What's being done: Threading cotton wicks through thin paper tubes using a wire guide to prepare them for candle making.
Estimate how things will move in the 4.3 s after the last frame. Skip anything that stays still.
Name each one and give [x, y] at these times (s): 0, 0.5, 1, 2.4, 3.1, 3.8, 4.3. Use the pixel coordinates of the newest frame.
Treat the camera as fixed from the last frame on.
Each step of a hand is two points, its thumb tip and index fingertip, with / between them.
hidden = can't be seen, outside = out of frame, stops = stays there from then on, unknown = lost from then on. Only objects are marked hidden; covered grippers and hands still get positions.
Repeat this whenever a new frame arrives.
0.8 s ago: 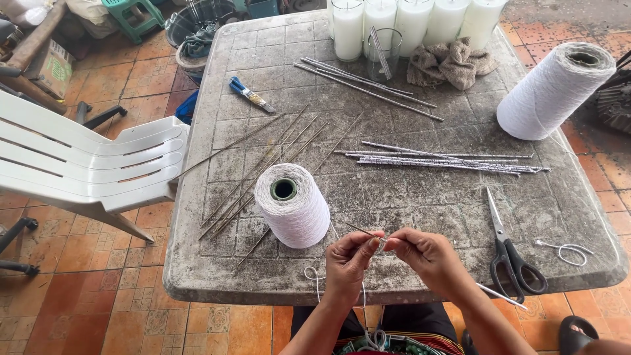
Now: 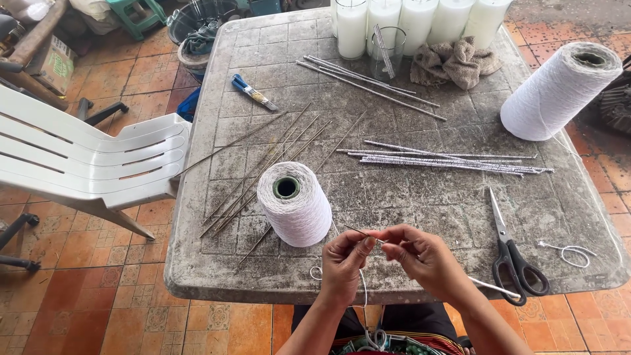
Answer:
thin wire rod with white wrapping: [475, 281] [463, 260] [465, 261] [486, 284] [469, 266] [465, 267] [492, 282]
right hand: [383, 250]/[376, 239] [384, 245]/[379, 244] [385, 244]/[381, 247] [390, 247]/[386, 257] [383, 243]/[379, 247] [381, 245]/[376, 237] [393, 243]/[385, 256]

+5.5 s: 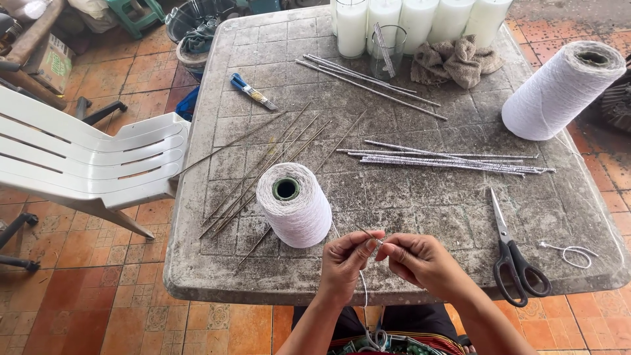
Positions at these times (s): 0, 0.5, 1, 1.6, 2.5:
thin wire rod with white wrapping: [383, 243] [383, 243] [477, 278] [466, 270] [466, 268]
right hand: [385, 248]/[378, 265] [387, 248]/[386, 261] [382, 248]/[384, 253] [383, 245]/[382, 251] [379, 249]/[383, 245]

